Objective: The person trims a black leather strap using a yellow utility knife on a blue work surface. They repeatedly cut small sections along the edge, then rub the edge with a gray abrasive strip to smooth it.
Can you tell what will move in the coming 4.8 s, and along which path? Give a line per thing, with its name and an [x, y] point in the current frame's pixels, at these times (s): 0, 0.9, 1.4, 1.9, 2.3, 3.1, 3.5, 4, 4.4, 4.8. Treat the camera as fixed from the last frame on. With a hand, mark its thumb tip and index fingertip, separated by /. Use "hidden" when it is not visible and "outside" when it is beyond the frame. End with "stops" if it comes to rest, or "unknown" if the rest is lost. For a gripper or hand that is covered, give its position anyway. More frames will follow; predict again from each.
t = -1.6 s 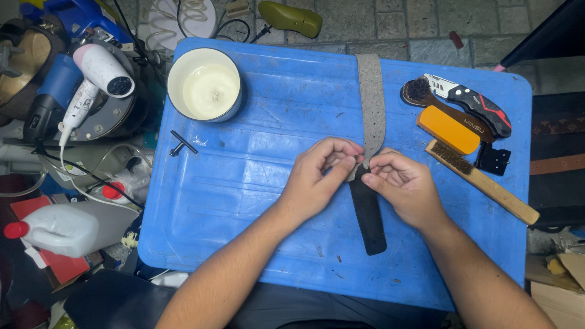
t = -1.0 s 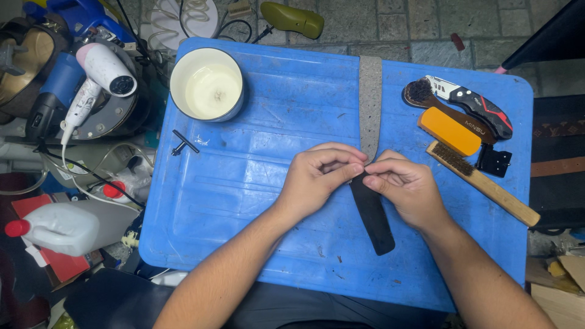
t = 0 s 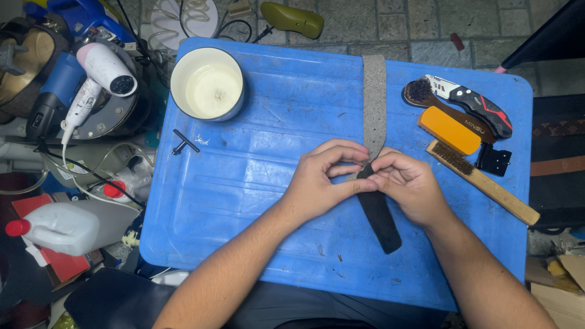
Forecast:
black and gray leather strap: [367, 174] [359, 183] [361, 175] [362, 171] [357, 180] [357, 177] [365, 171] [363, 181] [361, 183] [361, 178]
left hand: [366, 180]/[365, 160] [350, 156]/[355, 163] [341, 152]/[330, 158] [361, 176]/[357, 154] [357, 164]/[360, 161] [355, 158]/[361, 162] [355, 168]/[356, 162] [353, 173]/[354, 172] [353, 175]/[355, 174] [356, 167]/[355, 165]
right hand: [375, 182]/[372, 171] [366, 191]/[361, 185] [370, 177]/[362, 170] [370, 177]/[362, 168] [364, 181]/[357, 175] [365, 182]/[357, 176] [365, 181]/[359, 172] [367, 191]/[359, 181] [367, 192]/[358, 183] [365, 187]/[358, 177]

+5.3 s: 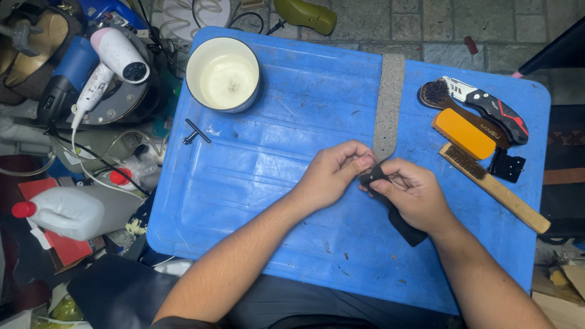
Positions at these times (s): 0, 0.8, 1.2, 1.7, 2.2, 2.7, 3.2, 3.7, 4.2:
left hand: [368, 158]/[372, 163] [364, 172]/[365, 175] [375, 177]/[374, 155] [366, 163]/[366, 160] [364, 157]/[367, 160] [363, 179]/[365, 160] [361, 174]/[360, 166] [369, 168]/[366, 158] [366, 176]/[371, 158]
right hand: [376, 186]/[371, 178] [379, 192]/[368, 185] [381, 178]/[371, 173] [370, 183]/[364, 189] [375, 180]/[363, 183] [372, 184]/[364, 176] [379, 182]/[373, 176] [378, 176]/[371, 167] [372, 180]/[368, 175]

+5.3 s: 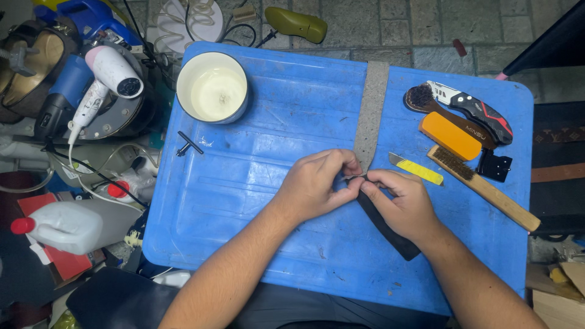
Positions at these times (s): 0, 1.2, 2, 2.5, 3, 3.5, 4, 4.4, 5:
black and gray leather strap: [362, 178] [365, 172] [354, 168] [358, 174] [360, 176] [361, 177] [359, 179] [359, 176] [361, 174]
yellow utility knife: [418, 169] [418, 169] [397, 179] [385, 185] stops
left hand: [359, 184]/[350, 166] [357, 171]/[347, 161] [351, 171]/[347, 153] [353, 178]/[354, 155] [353, 178]/[353, 154] [356, 179]/[355, 153] [354, 178]/[354, 153] [353, 177]/[352, 151] [354, 174]/[353, 148]
right hand: [364, 187]/[364, 179] [371, 182]/[365, 173] [392, 174]/[393, 167] [365, 191]/[370, 171] [366, 190]/[366, 165] [369, 189]/[367, 168] [366, 192]/[364, 172] [368, 186]/[365, 169] [372, 184]/[368, 165]

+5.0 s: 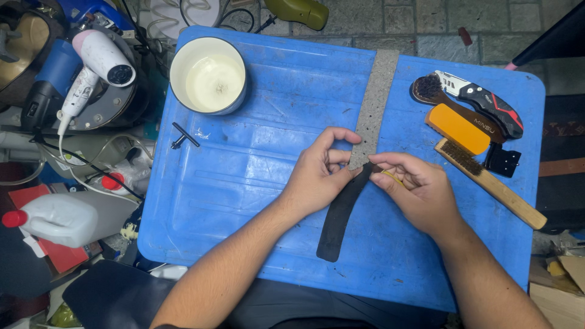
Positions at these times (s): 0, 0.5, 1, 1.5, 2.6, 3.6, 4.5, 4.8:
black and gray leather strap: [365, 168] [361, 174] [365, 169] [363, 175] [367, 168] [366, 182] stops
yellow utility knife: [391, 176] [391, 180] [390, 175] [391, 179] hidden [411, 174] stops
left hand: [358, 168]/[357, 141] [357, 171]/[355, 141] [358, 169]/[356, 138] [356, 173]/[357, 142] [362, 160]/[363, 154] [356, 173]/[359, 171] [361, 187]/[356, 175] [361, 178]/[359, 175]
right hand: [376, 178]/[372, 159] [370, 185]/[370, 164] [371, 177]/[371, 158] [371, 185]/[374, 162] [373, 183]/[377, 170] [362, 194]/[354, 190] [364, 191]/[357, 192] [364, 195]/[357, 198]

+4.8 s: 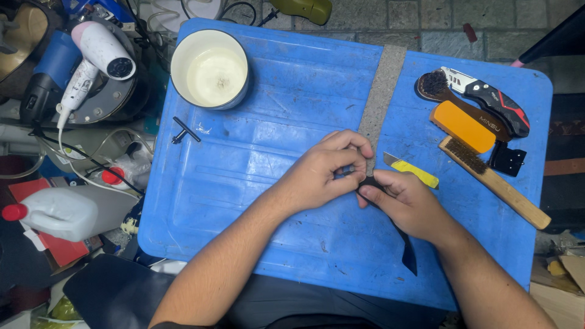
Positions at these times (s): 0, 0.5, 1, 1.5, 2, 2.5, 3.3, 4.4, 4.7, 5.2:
black and gray leather strap: [369, 180] [368, 183] [367, 181] [363, 174] [362, 174] [360, 175] [366, 175] [362, 171] stops
left hand: [362, 176]/[360, 173] [363, 174]/[364, 181] [372, 170]/[374, 162] [366, 159]/[369, 161] [362, 158]/[370, 161] [362, 159]/[366, 164] [364, 168]/[365, 162] [362, 157]/[363, 156] [360, 153]/[361, 155] [360, 152]/[360, 154]
right hand: [365, 193]/[358, 196] [368, 196]/[355, 194] [367, 187]/[354, 185] [364, 183]/[356, 194] [363, 184]/[357, 191] [362, 187]/[359, 194] [369, 185]/[359, 187] [362, 185]/[352, 178] stops

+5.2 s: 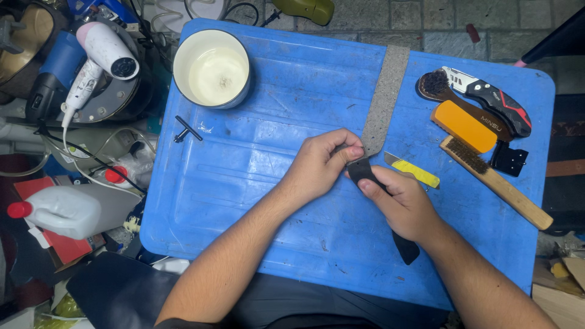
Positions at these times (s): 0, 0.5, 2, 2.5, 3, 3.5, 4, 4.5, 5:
black and gray leather strap: [360, 167] [359, 167] [366, 174] [373, 169] [364, 170] [362, 173] [367, 171] [361, 172] [360, 177]
left hand: [361, 150]/[361, 152] [358, 147]/[358, 148] [364, 166]/[367, 159] [364, 175]/[367, 161] [363, 157]/[365, 159] [365, 157]/[366, 165] [368, 165]/[371, 159] [365, 158]/[365, 160] [365, 161]/[366, 166]
right hand: [363, 186]/[353, 176] [364, 186]/[352, 178] [367, 178]/[354, 161] [368, 175]/[352, 175] [363, 180]/[349, 184] [361, 186]/[342, 184] [366, 178]/[355, 186] [362, 183]/[354, 193] [360, 189]/[340, 183]

